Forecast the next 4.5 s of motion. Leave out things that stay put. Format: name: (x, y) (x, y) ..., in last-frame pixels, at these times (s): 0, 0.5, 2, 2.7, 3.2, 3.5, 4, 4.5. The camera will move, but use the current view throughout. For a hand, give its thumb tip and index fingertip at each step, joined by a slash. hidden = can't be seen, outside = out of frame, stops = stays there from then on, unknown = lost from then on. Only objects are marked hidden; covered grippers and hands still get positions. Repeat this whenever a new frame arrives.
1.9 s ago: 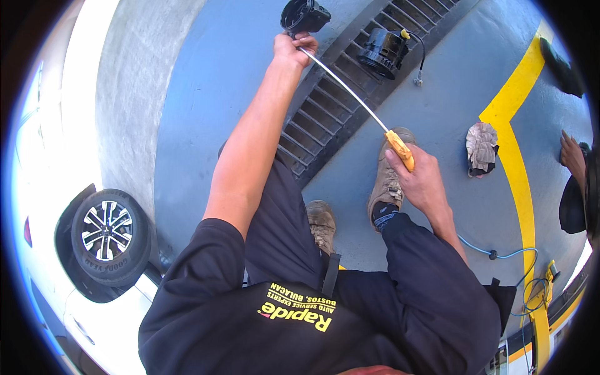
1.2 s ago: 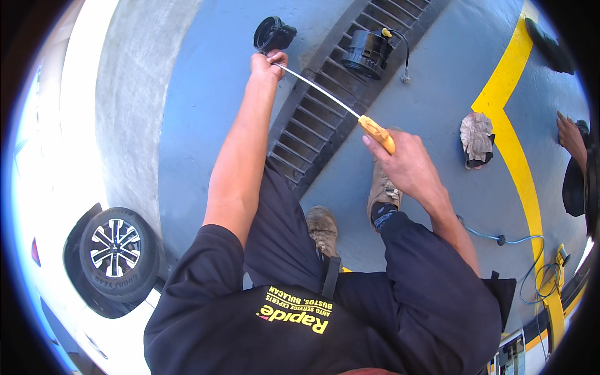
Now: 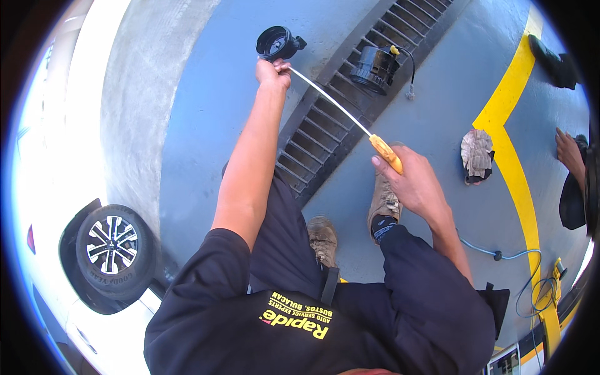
black round filter housing cap: (277, 44) (275, 45) (267, 48) (271, 43) (275, 42) (275, 42) (258, 41) (231, 46)
orange air blow gun with hose: (385, 152) (373, 123) (353, 98) (387, 97) (392, 105) (394, 107) (402, 129) (390, 155)
left hand: (264, 55)/(271, 52) (254, 54)/(269, 56) (246, 60)/(262, 59) (248, 45)/(262, 52) (252, 42)/(263, 52) (253, 42)/(265, 52) (236, 47)/(252, 51) (223, 63)/(226, 57)
right hand: (376, 156)/(388, 156) (365, 128)/(380, 139) (346, 107)/(368, 125) (379, 106)/(399, 124) (383, 115)/(404, 133) (384, 116)/(405, 136) (390, 135)/(404, 153) (382, 161)/(393, 173)

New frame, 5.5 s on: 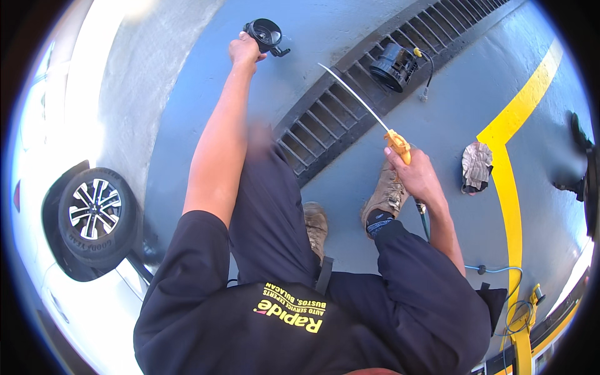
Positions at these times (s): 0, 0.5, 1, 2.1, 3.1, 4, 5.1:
black round filter housing cap: (264, 36) (216, 57) (167, 53) (179, 25) (170, 65) (173, 63) (160, 71)
orange air blow gun with hose: (398, 145) (383, 103) (406, 126) (239, 88) (180, 27) (179, 29) (178, 32)
left hand: (242, 32)/(255, 43) (195, 67)/(207, 68) (152, 57)/(156, 59) (167, 30)/(177, 26) (153, 78)/(163, 78) (156, 74)/(166, 74) (149, 80)/(160, 82)
right hand: (387, 149)/(397, 169) (371, 109)/(388, 132) (395, 130)/(405, 151) (226, 99)/(254, 112) (178, 34)/(195, 30) (178, 35)/(192, 31) (178, 38)/(191, 35)

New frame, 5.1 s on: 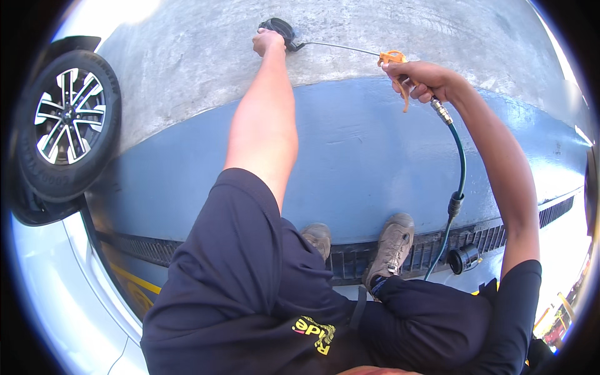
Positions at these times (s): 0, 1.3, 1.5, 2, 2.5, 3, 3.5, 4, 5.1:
left hand: (260, 29)/(267, 42) (274, 19)/(278, 30) (273, 21)/(277, 31) (273, 19)/(278, 30) (274, 21)/(273, 32) (279, 18)/(279, 31) (279, 18)/(279, 31) (274, 16)/(279, 32) (273, 16)/(276, 31)

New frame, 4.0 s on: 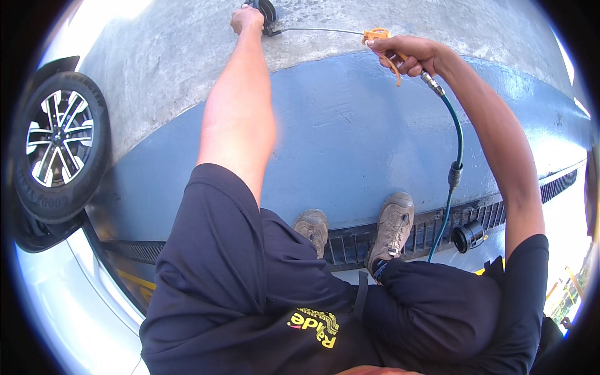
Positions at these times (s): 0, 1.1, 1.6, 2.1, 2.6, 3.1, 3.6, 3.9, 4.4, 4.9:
black round filter housing cap: (263, 11) (261, 11) (264, 12) (264, 11) (267, 11) (258, 12) (273, 11) (249, 10) (282, 9) outside
orange air blow gun with hose: (378, 38) (376, 39) (378, 39) (379, 39) (382, 41) (374, 37) (398, 50) (373, 28) (385, 37) (391, 55)
left hand: (245, 5)/(252, 20) (244, 5)/(250, 20) (246, 5)/(252, 20) (245, 4)/(250, 20) (248, 4)/(248, 19) (242, 11)/(240, 21) (257, 7)/(259, 17) (232, 4)/(233, 14) outside/(265, 4) outside
right hand: (370, 46)/(386, 61) (368, 46)/(385, 61) (370, 47)/(387, 61) (372, 47)/(387, 61) (374, 45)/(389, 61) (365, 42)/(382, 60) (386, 58)/(400, 82) (359, 36)/(374, 60) (371, 50)/(391, 76) (375, 71)/(398, 99)

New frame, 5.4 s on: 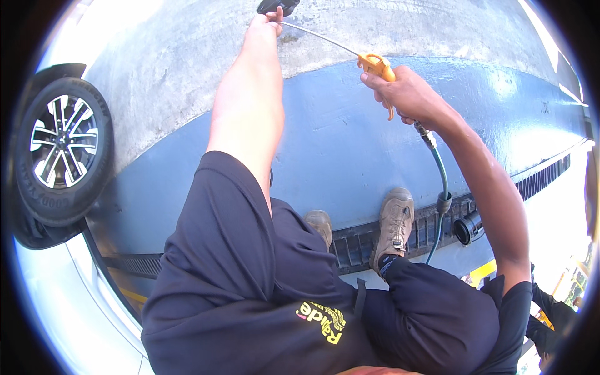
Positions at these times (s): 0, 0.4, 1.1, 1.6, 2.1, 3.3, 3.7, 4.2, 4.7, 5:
black round filter housing cap: (278, 6) (291, 4) (296, 6) (279, 7) (283, 18) (288, 27) (294, 26) (289, 24) (283, 27) (289, 30)
orange air blow gun with hose: (378, 67) (386, 69) (397, 72) (387, 63) (381, 70) (381, 67) (384, 66) (377, 63) stops
left hand: (266, 14)/(267, 11) (282, 13)/(280, 9) (278, 9)/(284, 10) (268, 3)/(262, 14) (275, 7)/(278, 25) (283, 16)/(285, 35) (287, 16)/(287, 33) (288, 14)/(283, 28) (277, 15)/(276, 30) (280, 16)/(281, 31)
right hand: (363, 76)/(385, 102) (371, 78)/(392, 103) (382, 80)/(400, 106) (374, 72)/(392, 97) (369, 79)/(388, 101) (371, 77)/(391, 97) (372, 74)/(392, 93) (366, 73)/(386, 92) stops

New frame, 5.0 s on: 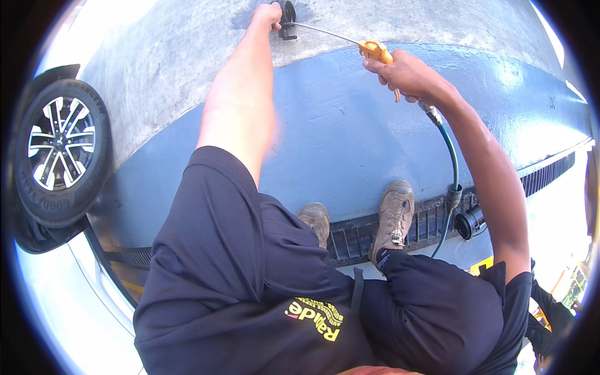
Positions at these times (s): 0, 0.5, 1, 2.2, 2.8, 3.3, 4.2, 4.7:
black round filter housing cap: (286, 17) (287, 16) (276, 15) (278, 4) outside (381, 30) (370, 32) (363, 30)
orange air blow gun with hose: (377, 53) (382, 44) (376, 46) (372, 58) (388, 69) (477, 151) (472, 124) (469, 113)
left hand: (275, 3)/(277, 18) (276, 3)/(277, 18) (265, 3)/(264, 19) (263, 10)/(267, 7) outside (374, 46)/(371, 43) (354, 44)/(369, 44) (344, 39)/(357, 40)
right hand: (364, 66)/(387, 85) (369, 57)/(391, 77) (362, 58)/(387, 78) (359, 68)/(382, 93) (376, 76)/(394, 103) (465, 159)/(479, 189) (463, 132)/(479, 157) (457, 121)/(475, 146)

